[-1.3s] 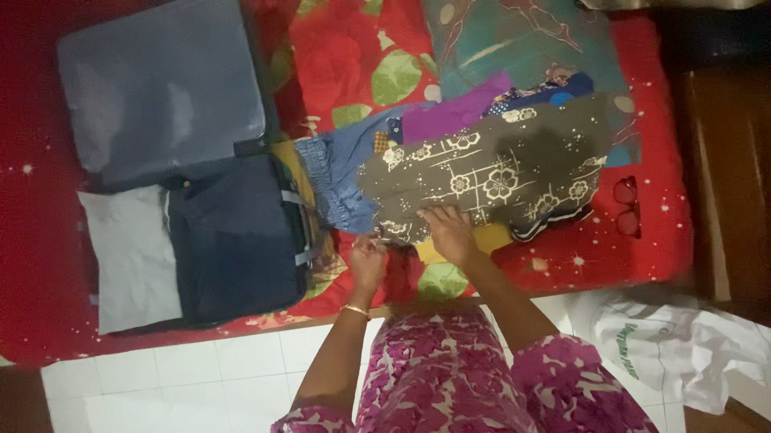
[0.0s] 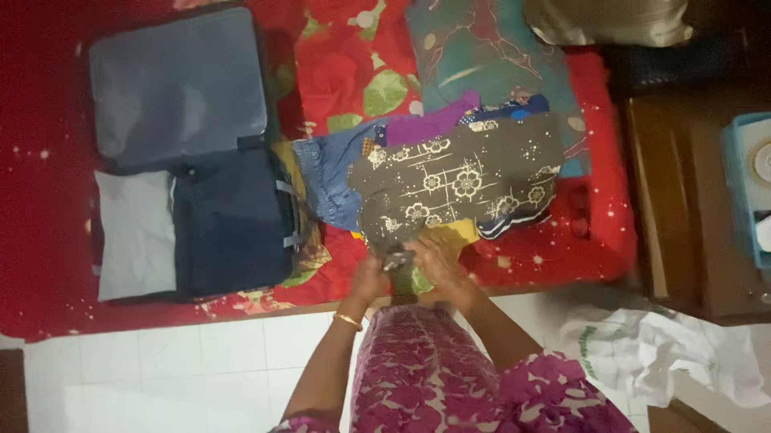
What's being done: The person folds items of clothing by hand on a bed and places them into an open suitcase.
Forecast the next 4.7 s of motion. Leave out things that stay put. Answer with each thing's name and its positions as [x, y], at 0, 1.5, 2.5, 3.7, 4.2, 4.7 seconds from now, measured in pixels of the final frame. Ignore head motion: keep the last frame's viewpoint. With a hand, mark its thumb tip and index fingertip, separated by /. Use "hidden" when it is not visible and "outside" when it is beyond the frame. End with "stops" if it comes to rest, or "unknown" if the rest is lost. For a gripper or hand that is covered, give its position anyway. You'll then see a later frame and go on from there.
brown floral-print garment: [455, 180] [448, 164] [464, 169] [469, 167] [471, 168] [434, 168]
left hand: [387, 274]/[390, 266] [353, 198]/[352, 191] [449, 216]/[444, 182] [513, 200]/[509, 171] [516, 187]/[503, 168] [426, 167]/[446, 163]
right hand: [414, 257]/[409, 244] [413, 105]/[407, 95] [472, 180]/[469, 160] [545, 151]/[571, 138] [544, 147]/[553, 135] [443, 167]/[448, 149]

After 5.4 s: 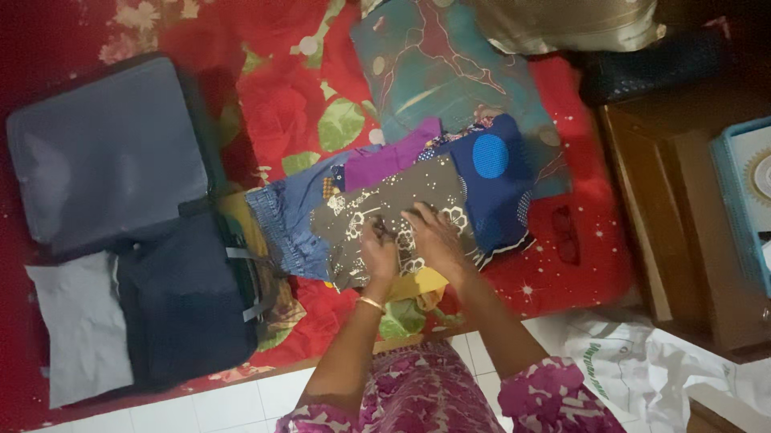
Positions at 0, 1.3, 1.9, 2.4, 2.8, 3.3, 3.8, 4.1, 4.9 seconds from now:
brown floral-print garment: [393, 220] [396, 226] [392, 227] [433, 210] [417, 219] [418, 218] [415, 215] [418, 213] [412, 215]
left hand: [386, 234]/[379, 219] [481, 237]/[447, 224] [466, 233]/[448, 223] [519, 214]/[501, 206] [482, 215]/[480, 219] [397, 250]/[386, 222] [387, 237]/[381, 214] [385, 248]/[376, 231] [439, 215]/[447, 184]
right hand: [419, 234]/[406, 213] [444, 188]/[455, 177] [450, 186]/[463, 179] [505, 167]/[520, 158] [460, 182]/[467, 173] [392, 234]/[393, 207] [392, 237]/[395, 208] [391, 241]/[390, 211] [452, 228]/[475, 194]

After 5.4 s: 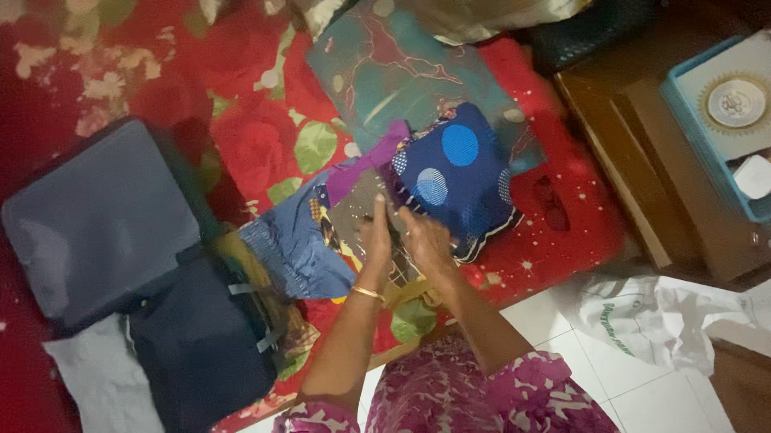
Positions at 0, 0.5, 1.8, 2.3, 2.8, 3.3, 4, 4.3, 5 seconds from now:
brown floral-print garment: [371, 226] [356, 188] [386, 224] [379, 241] [347, 328] [281, 365] [240, 375] [197, 371] [133, 380]
left hand: [381, 198]/[365, 210] [348, 230]/[352, 224] [363, 242]/[352, 236] [354, 253]/[348, 246] [320, 334]/[310, 319] [249, 388]/[239, 366] [215, 406]/[205, 388] [167, 403]/[157, 387] [105, 403]/[97, 391]
right hand: [405, 232]/[403, 216] [368, 238]/[354, 224] [411, 215]/[439, 199] [410, 235]/[421, 219] [372, 320]/[375, 297] [302, 357]/[308, 316] [262, 350]/[257, 316] [222, 346]/[224, 311] [150, 360]/[160, 327]

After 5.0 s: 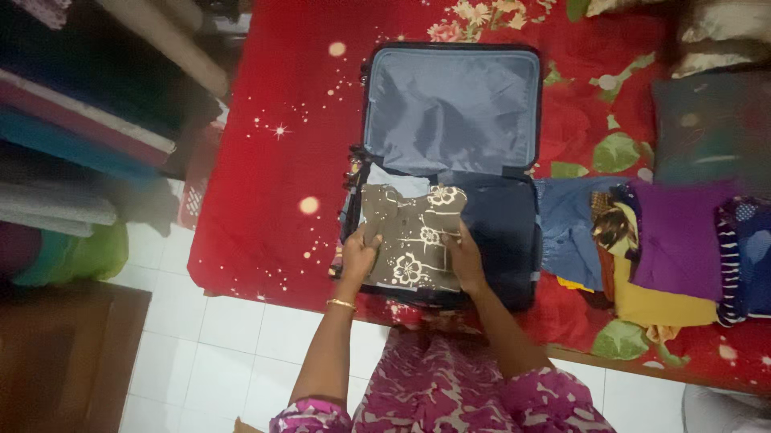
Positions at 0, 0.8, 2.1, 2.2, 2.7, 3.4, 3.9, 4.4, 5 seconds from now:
brown floral-print garment: [411, 237] [383, 220] [398, 226] [398, 228] [403, 230] [395, 233] [396, 232] [384, 234] [384, 234]
left hand: [381, 238]/[375, 225] [403, 266]/[382, 262] [417, 255]/[371, 227] [417, 253]/[367, 231] [414, 254]/[365, 234] [413, 284]/[375, 245] [415, 284]/[376, 245] [454, 299]/[426, 269] [589, 376]/[578, 339]
right hand: [446, 233]/[454, 215] [392, 188]/[386, 167] [372, 221]/[369, 196] [369, 220]/[365, 195] [366, 221]/[365, 200] [382, 251]/[389, 223] [392, 256]/[397, 226] [476, 290]/[485, 260] [613, 374]/[643, 350]

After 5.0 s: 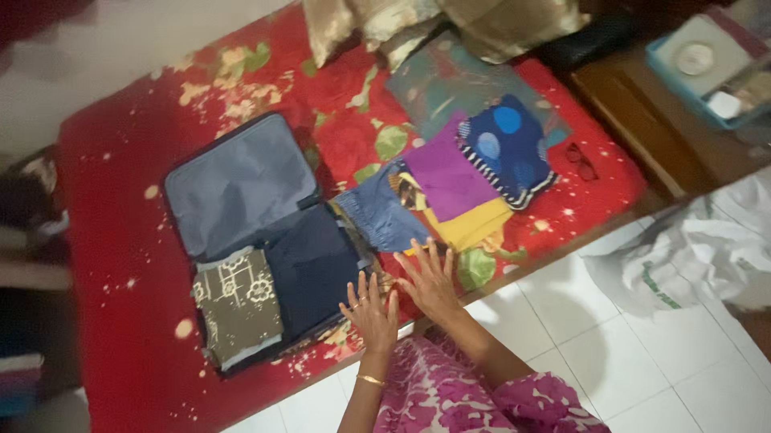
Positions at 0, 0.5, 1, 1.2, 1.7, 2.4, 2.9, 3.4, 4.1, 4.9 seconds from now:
blue polka-dot garment: [507, 147] [507, 147] [507, 147] [507, 147] [504, 142] [497, 153] [506, 133] [500, 124] [440, 180] [444, 178]
left hand: [395, 294]/[373, 274] [424, 277]/[408, 255] [456, 259]/[447, 237] [480, 245]/[474, 225] [499, 193]/[493, 171] [495, 190]/[489, 158] [484, 156]/[493, 141] [462, 114]/[468, 96] [437, 130]/[442, 107] [436, 220]/[419, 204]
right hand: [399, 281]/[398, 253] [450, 266]/[458, 238] [495, 247]/[508, 223] [511, 228]/[518, 203] [508, 180]/[511, 162] [497, 183]/[493, 174] [527, 153]/[523, 149] [518, 90]/[512, 87] [475, 155]/[475, 152] [476, 192]/[469, 178]

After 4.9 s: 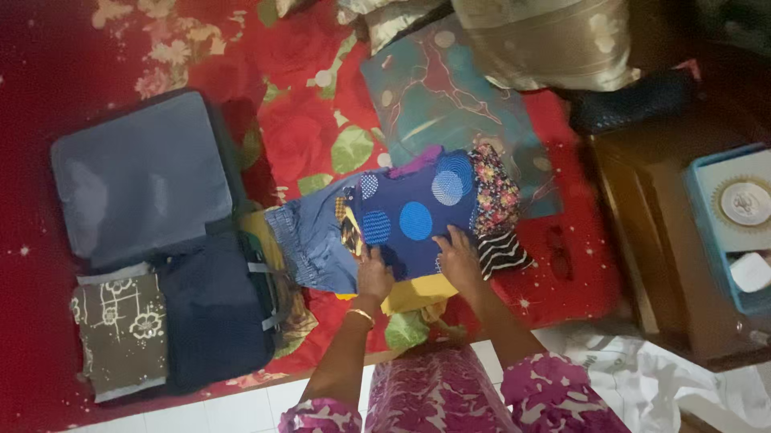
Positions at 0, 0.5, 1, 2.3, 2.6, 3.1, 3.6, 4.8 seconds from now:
blue polka-dot garment: [413, 216] [418, 212] [415, 216] [403, 220] [412, 217] [411, 214] [408, 229] [415, 249]
left hand: [389, 269]/[374, 245] [387, 256]/[387, 245] [397, 235]/[371, 222] [396, 262]/[396, 251] [396, 264]/[397, 253] [391, 233]/[383, 223] [389, 298]/[396, 292] [408, 209]/[400, 194]
right hand: [440, 255]/[436, 236] [436, 246]/[437, 231] [458, 199]/[472, 176] [436, 207]/[431, 198] [450, 192]/[451, 169] [433, 192]/[446, 166] [411, 291]/[413, 279] [428, 182]/[428, 166]

